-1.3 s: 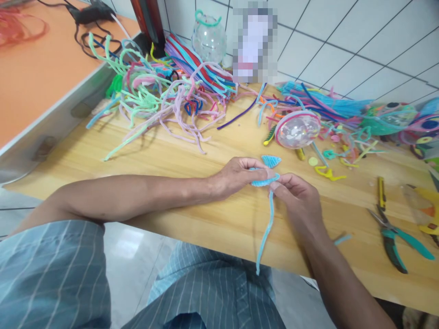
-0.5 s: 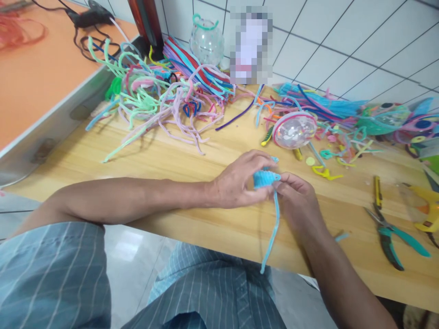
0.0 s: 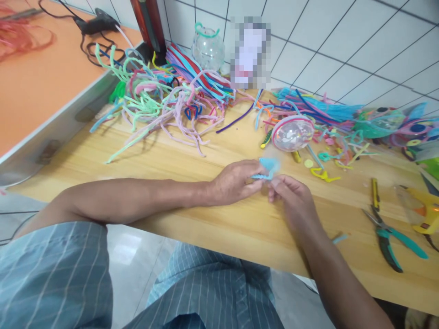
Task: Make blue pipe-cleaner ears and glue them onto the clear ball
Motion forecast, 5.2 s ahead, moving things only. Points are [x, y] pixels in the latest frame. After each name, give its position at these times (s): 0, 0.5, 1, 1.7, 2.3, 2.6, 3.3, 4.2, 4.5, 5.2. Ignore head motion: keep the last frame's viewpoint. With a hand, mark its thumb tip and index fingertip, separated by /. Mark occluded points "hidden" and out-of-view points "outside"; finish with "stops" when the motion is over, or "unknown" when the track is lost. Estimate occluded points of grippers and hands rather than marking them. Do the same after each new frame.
blue pipe-cleaner ear with a long tail: [263, 177] [263, 181] [260, 180] [263, 174] [260, 182] [259, 180] [264, 181] [262, 185] [259, 186] [259, 178]
left hand: [264, 183]/[265, 184] [276, 193]/[268, 191] [272, 190]/[264, 192] [271, 176]/[265, 179] [270, 172]/[262, 180] [273, 172]/[260, 178] [274, 169]/[268, 179] [276, 178]/[266, 181] [274, 179]/[265, 178] [272, 187]/[265, 184]
right hand: [268, 180]/[271, 189] [270, 185]/[270, 177] [274, 182]/[276, 179] [270, 189]/[267, 185] [272, 188]/[267, 184] [270, 188]/[263, 184] [269, 184]/[272, 189] [271, 182]/[271, 186] [271, 183]/[270, 181] [264, 184]/[273, 180]

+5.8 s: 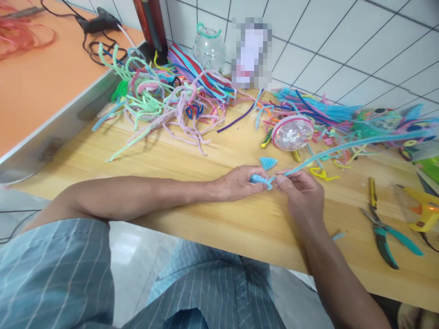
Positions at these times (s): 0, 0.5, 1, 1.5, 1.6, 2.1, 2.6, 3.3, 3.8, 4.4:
blue pipe-cleaner ear with a long tail: [262, 180] [258, 173] [260, 165] [261, 175] [261, 175] [263, 171] [264, 173] [261, 179] [263, 180] [265, 179]
left hand: [269, 187]/[266, 187] [268, 178]/[262, 180] [269, 170]/[265, 170] [274, 169]/[264, 172] [273, 170]/[263, 173] [275, 169]/[265, 170] [278, 179]/[271, 176] [278, 179]/[266, 178] [274, 174]/[267, 178] [274, 178]/[268, 177]
right hand: [275, 176]/[278, 177] [276, 180]/[274, 178] [272, 184]/[267, 179] [269, 186]/[263, 181] [267, 186]/[261, 182] [283, 178]/[278, 174] [270, 180]/[273, 182] [265, 181]/[271, 181] stops

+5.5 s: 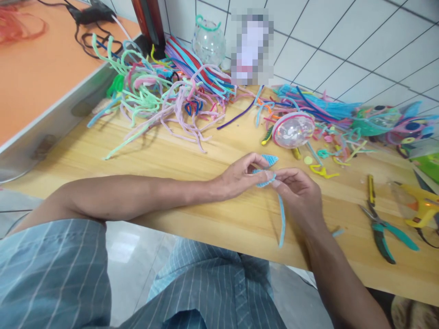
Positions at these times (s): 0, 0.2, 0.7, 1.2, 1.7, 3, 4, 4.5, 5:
blue pipe-cleaner ear with a long tail: [265, 180] [265, 177] [270, 178] [266, 184] [264, 181] [260, 189] [260, 187] [262, 195] [265, 195]
left hand: [276, 177]/[266, 171] [272, 187]/[271, 175] [267, 180]/[273, 180] [268, 181]/[271, 185] [270, 175]/[269, 179] [263, 181]/[265, 187] [268, 178]/[262, 183] [280, 188]/[269, 189] unknown
right hand: [271, 181]/[274, 176] [271, 180]/[275, 176] [268, 179]/[276, 173] [267, 180]/[279, 175] [266, 184]/[271, 184] [271, 182]/[271, 188] [270, 182]/[273, 186] [270, 186]/[274, 188] [273, 187]/[270, 183]

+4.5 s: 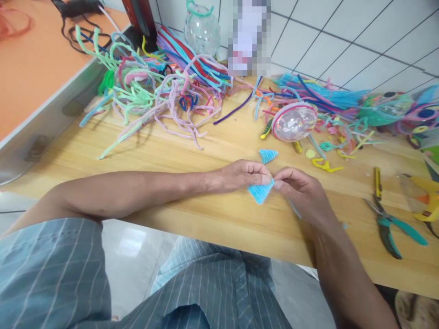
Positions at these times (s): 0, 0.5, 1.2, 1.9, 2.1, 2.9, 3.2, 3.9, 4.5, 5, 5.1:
blue pipe-cleaner ear with a long tail: [261, 191] [263, 191] [267, 182] [264, 186] [263, 187] [264, 182] [263, 182] [266, 183] stops
right hand: [268, 182]/[273, 184] [272, 182]/[269, 179] [271, 180]/[272, 181] [270, 179]/[275, 177] [272, 180]/[275, 177] [276, 178]/[281, 176] [269, 177]/[270, 172] [274, 177]/[278, 172] [273, 181]/[271, 180] stops

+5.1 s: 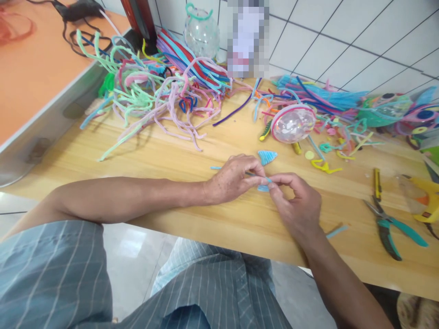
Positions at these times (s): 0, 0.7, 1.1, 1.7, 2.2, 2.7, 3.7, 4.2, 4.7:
blue pipe-cleaner ear with a long tail: [264, 186] [263, 182] [265, 184] [264, 192] [264, 193] [265, 198] [272, 183] [284, 197] [310, 188]
left hand: [268, 182]/[260, 182] [261, 181]/[259, 183] [266, 182]/[265, 187] [273, 188]/[264, 187] [269, 181]/[260, 187] [270, 188]/[248, 193] [272, 170]/[248, 180] [298, 183]/[264, 190] [317, 197]/[298, 186]
right hand: [271, 182]/[268, 182] [271, 183]/[267, 185] [273, 183]/[270, 185] [271, 185]/[269, 185] [268, 185]/[265, 184] [267, 185]/[266, 183] [305, 211]/[306, 197] [308, 209]/[300, 201] [330, 213]/[326, 204]

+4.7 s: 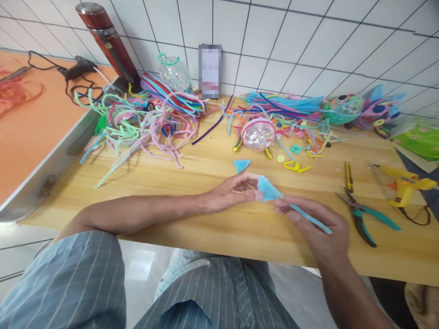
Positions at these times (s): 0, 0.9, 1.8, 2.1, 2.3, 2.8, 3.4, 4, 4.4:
blue pipe-cleaner ear with a long tail: [268, 190] [266, 203] [257, 195] [255, 193] [254, 192] [251, 187] [250, 190] [250, 191] [246, 192]
teal-handled pliers: [359, 209] [359, 209] [359, 209] [364, 213] [365, 216] [313, 215] [268, 203] [260, 202] [260, 202]
left hand: [267, 197]/[262, 189] [257, 204]/[268, 197] [256, 192]/[246, 199] [254, 193]/[244, 196] [253, 190]/[244, 193] [251, 186]/[242, 188] [252, 187]/[245, 190] [251, 189]/[247, 193] [245, 195]/[244, 197]
right hand: [285, 209]/[282, 202] [294, 201]/[288, 205] [327, 210]/[341, 192] [354, 220]/[370, 208] [352, 221]/[368, 212] [310, 225]/[318, 204] [269, 213]/[271, 194] [262, 211]/[261, 192] [261, 211]/[259, 193]

